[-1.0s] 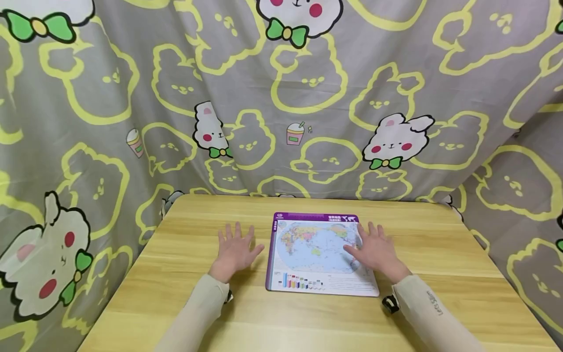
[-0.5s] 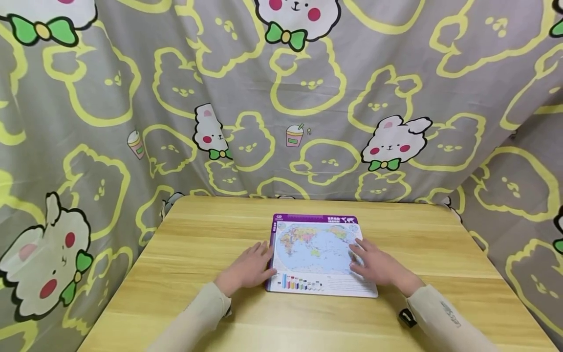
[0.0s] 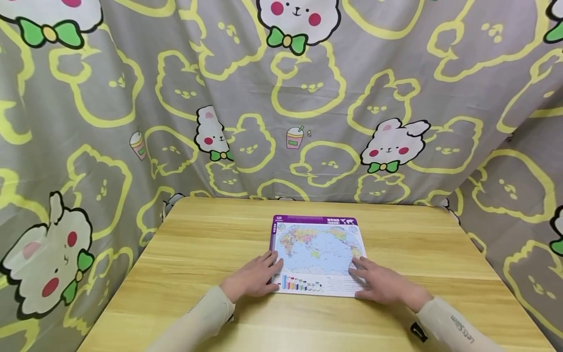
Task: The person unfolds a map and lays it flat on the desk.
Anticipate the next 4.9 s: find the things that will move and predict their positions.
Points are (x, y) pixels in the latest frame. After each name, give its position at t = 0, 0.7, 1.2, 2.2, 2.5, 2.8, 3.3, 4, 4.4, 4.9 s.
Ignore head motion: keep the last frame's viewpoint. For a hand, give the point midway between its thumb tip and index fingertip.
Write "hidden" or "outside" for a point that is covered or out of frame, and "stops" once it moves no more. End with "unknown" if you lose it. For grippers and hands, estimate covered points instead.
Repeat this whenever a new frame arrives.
left hand: (282, 276) (284, 283) (285, 286) (290, 294) (292, 295) (292, 296) (294, 298) (298, 299) stops
right hand: (354, 284) (354, 287) (355, 284) (358, 272) (358, 269) (358, 268) (358, 265) (358, 260) (357, 258) (356, 255)

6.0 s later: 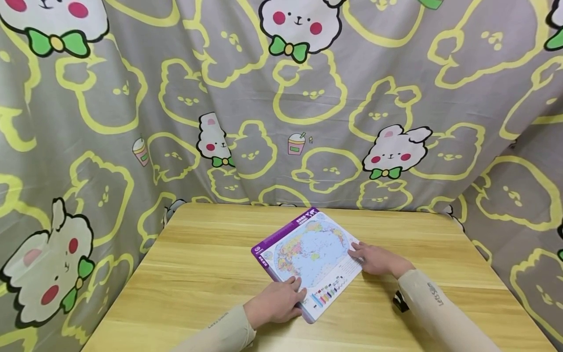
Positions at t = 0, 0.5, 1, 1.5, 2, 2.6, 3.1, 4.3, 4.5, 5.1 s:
right hand: (357, 260) (357, 259) (356, 258) (355, 256) (354, 253) (352, 249) (353, 254) (332, 302) (328, 307) (319, 313)

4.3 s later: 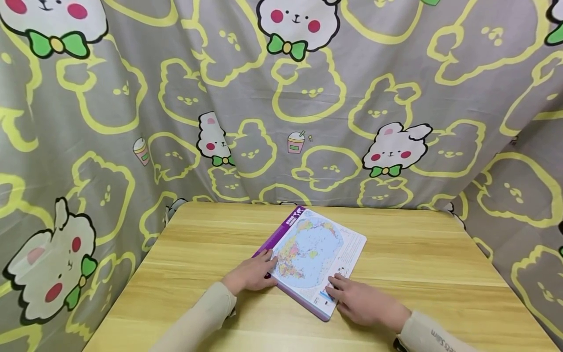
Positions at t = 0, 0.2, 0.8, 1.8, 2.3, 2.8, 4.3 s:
right hand: (332, 299) (328, 305) (318, 311) stops

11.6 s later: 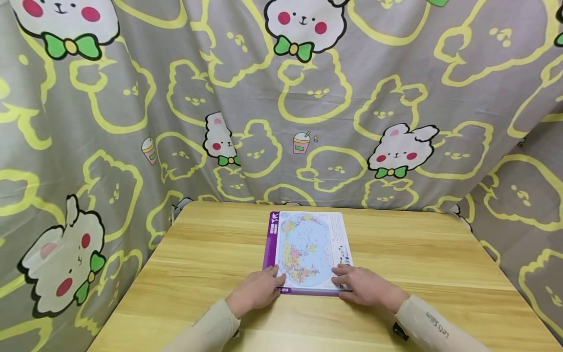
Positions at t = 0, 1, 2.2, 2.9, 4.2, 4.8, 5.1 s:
right hand: (337, 290) (329, 284) (285, 291) (282, 289) (290, 269) (301, 256) (307, 250)

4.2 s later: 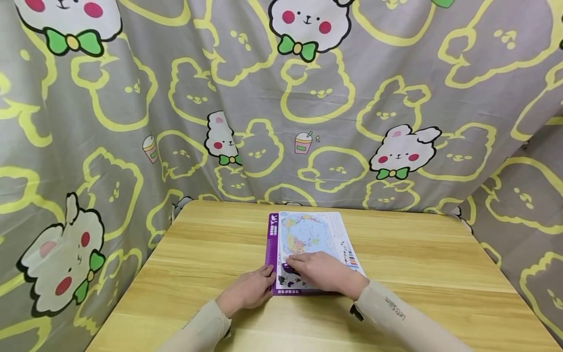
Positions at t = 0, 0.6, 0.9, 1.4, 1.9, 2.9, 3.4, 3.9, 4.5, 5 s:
folding world map with purple border: (312, 251) (313, 250) (314, 250) (315, 249) (317, 249) (323, 246) (332, 246) (338, 245) (342, 245) (346, 244)
right hand: (292, 269) (304, 257) (310, 251) (323, 246) (341, 241) (375, 233) (398, 231) (413, 233) (427, 236) (439, 238)

